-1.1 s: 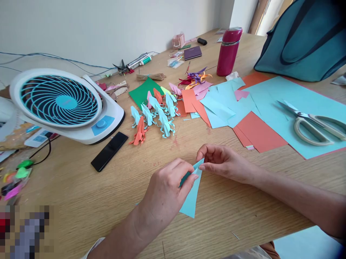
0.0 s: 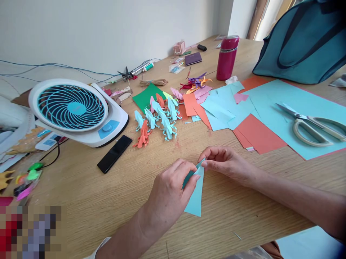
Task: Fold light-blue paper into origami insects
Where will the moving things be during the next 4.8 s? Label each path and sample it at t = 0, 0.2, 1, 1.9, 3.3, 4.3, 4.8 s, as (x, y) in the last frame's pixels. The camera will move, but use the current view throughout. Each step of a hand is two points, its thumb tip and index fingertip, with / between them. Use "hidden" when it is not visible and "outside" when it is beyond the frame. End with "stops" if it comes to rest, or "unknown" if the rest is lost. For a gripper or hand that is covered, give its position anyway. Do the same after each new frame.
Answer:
light-blue folded paper triangle: (195, 192) (195, 192) (192, 180) (191, 176) (187, 183) (172, 171) (173, 170)
left hand: (195, 175)/(197, 177) (195, 175)/(197, 177) (185, 171)/(186, 176) (184, 166)/(183, 173) (186, 171)/(189, 173) (187, 190)/(195, 180) (187, 189)/(196, 179)
right hand: (201, 165)/(202, 165) (201, 164)/(202, 165) (204, 154)/(205, 159) (205, 153)/(207, 158) (211, 175)/(205, 180) (209, 179)/(207, 181) (225, 184)/(213, 183)

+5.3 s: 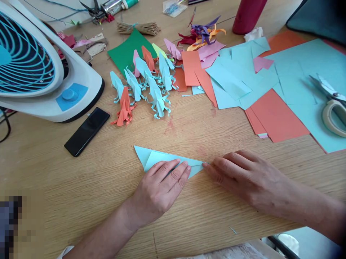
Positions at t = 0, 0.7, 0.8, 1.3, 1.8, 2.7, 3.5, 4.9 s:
light-blue folded paper triangle: (164, 158) (165, 158) (163, 158) (158, 159) (157, 157) (161, 158) (160, 158) (155, 161)
right hand: (224, 177)/(209, 172) (224, 181)/(211, 176) (217, 186)/(203, 176) (210, 180)/(203, 178) (213, 180)/(199, 173) (222, 182)/(203, 177) (217, 180)/(201, 174) (188, 165)/(168, 163)

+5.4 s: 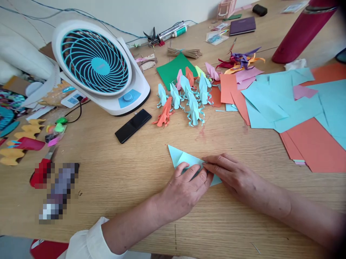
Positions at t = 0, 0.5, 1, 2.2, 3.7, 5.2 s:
light-blue folded paper triangle: (189, 160) (190, 162) (190, 161) (194, 163) (187, 163) (188, 174)
left hand: (204, 186)/(213, 175) (196, 186)/(205, 176) (192, 186)/(203, 175) (192, 186)/(203, 176) (192, 185)/(202, 174) (171, 184)/(181, 172)
right hand: (217, 174)/(202, 171) (218, 175)/(201, 168) (217, 177)/(200, 169) (223, 180)/(209, 175) (202, 171)/(188, 164) (202, 173)/(187, 165)

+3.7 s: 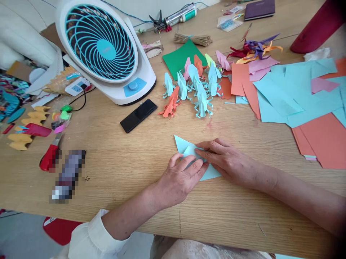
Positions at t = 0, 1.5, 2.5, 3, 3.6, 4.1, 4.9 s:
light-blue folded paper triangle: (192, 154) (194, 164) (199, 164) (204, 165) (203, 174) (213, 138) (207, 134)
left hand: (197, 174)/(207, 165) (176, 173)/(187, 163) (176, 172)/(187, 162) (189, 161)/(187, 155) (195, 169)/(191, 158) (210, 145)/(203, 139) (204, 140)/(199, 146)
right hand: (208, 162)/(194, 154) (208, 164)/(193, 155) (250, 182)/(226, 173) (254, 163)/(231, 162) (246, 156)/(229, 154) (243, 129)/(223, 118) (219, 148)/(219, 149)

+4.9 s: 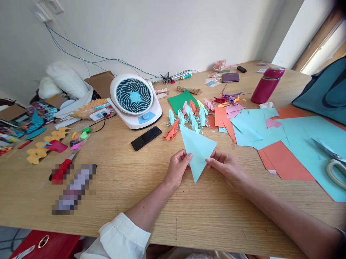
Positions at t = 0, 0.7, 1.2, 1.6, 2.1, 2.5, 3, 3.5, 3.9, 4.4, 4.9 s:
light-blue folded paper triangle: (197, 150) (202, 150) (204, 154) (213, 171) (209, 162) (201, 162) (189, 163) (190, 163) (189, 164) (189, 163) (193, 160)
left hand: (195, 155)/(192, 160) (199, 158)/(196, 165) (196, 158)/(188, 168) (201, 168)/(191, 174) (196, 162)/(192, 164) (189, 157)/(185, 156) (182, 148)/(179, 150) (184, 150)/(185, 151) (187, 153)/(186, 152) (185, 151)/(185, 151) (187, 156)/(187, 151)
right hand: (204, 159)/(206, 162) (206, 159)/(210, 167) (207, 157)/(207, 161) (218, 148)/(220, 154) (221, 145)/(221, 149) (218, 148)/(219, 152) (207, 161)/(211, 165) (205, 162)/(210, 169) (203, 165)/(210, 172) (205, 164)/(212, 173) (211, 155)/(215, 165)

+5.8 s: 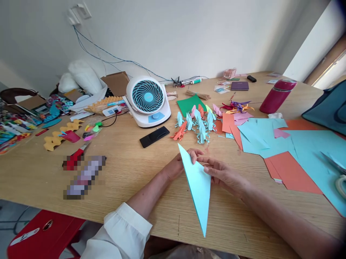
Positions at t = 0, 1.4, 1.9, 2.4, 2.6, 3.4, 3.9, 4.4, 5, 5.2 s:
light-blue folded paper triangle: (198, 185) (208, 165) (208, 165) (207, 168) (205, 170) (201, 172) (201, 162) (203, 160) (200, 155) (205, 164)
left hand: (198, 163)/(194, 166) (206, 164)/(198, 164) (202, 165)/(198, 164) (201, 163)/(199, 164) (201, 162)/(198, 163) (200, 157)/(197, 162) (196, 152)/(193, 155) (196, 151)/(195, 155) (197, 155)/(197, 158) (199, 161)/(199, 166)
right hand: (203, 168)/(195, 161) (211, 162)/(211, 158) (210, 164)/(213, 165) (211, 165)/(212, 166) (211, 165)/(210, 165) (219, 170)/(205, 169) (216, 158)/(212, 153) (201, 171)/(202, 173) (205, 167)/(206, 162) (213, 159)/(213, 155)

